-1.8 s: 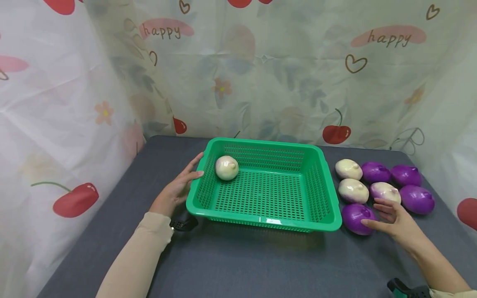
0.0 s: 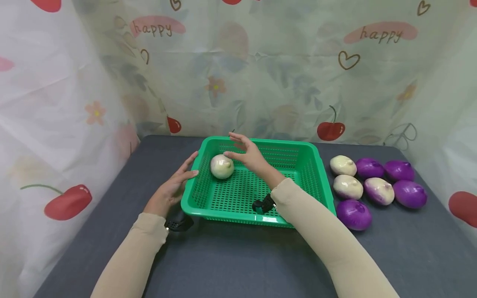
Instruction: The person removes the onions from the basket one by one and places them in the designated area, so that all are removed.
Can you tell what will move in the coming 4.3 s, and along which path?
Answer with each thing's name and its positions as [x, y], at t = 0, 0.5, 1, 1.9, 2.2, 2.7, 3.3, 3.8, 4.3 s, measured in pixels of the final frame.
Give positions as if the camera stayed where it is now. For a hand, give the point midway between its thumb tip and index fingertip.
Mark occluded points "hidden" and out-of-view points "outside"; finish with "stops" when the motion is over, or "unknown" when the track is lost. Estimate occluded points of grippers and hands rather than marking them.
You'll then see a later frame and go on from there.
white onion: [221, 166] [221, 166] [222, 166] [222, 183] [222, 183] [225, 171] [276, 132] [333, 147] [373, 183]
right hand: [228, 143] [225, 157] [225, 161] [224, 179] [224, 179] [227, 168] [280, 133] [334, 147] [373, 182]

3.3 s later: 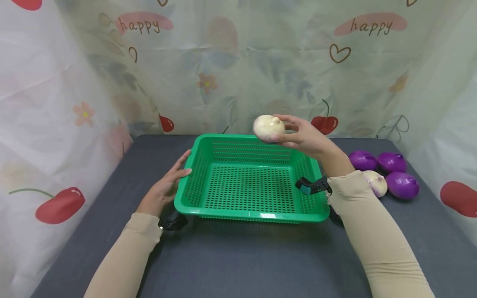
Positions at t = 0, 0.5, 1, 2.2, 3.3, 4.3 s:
white onion: [268, 128] [325, 141] [366, 176] [382, 209] stops
right hand: [273, 129] [327, 142] [366, 175] [382, 205] stops

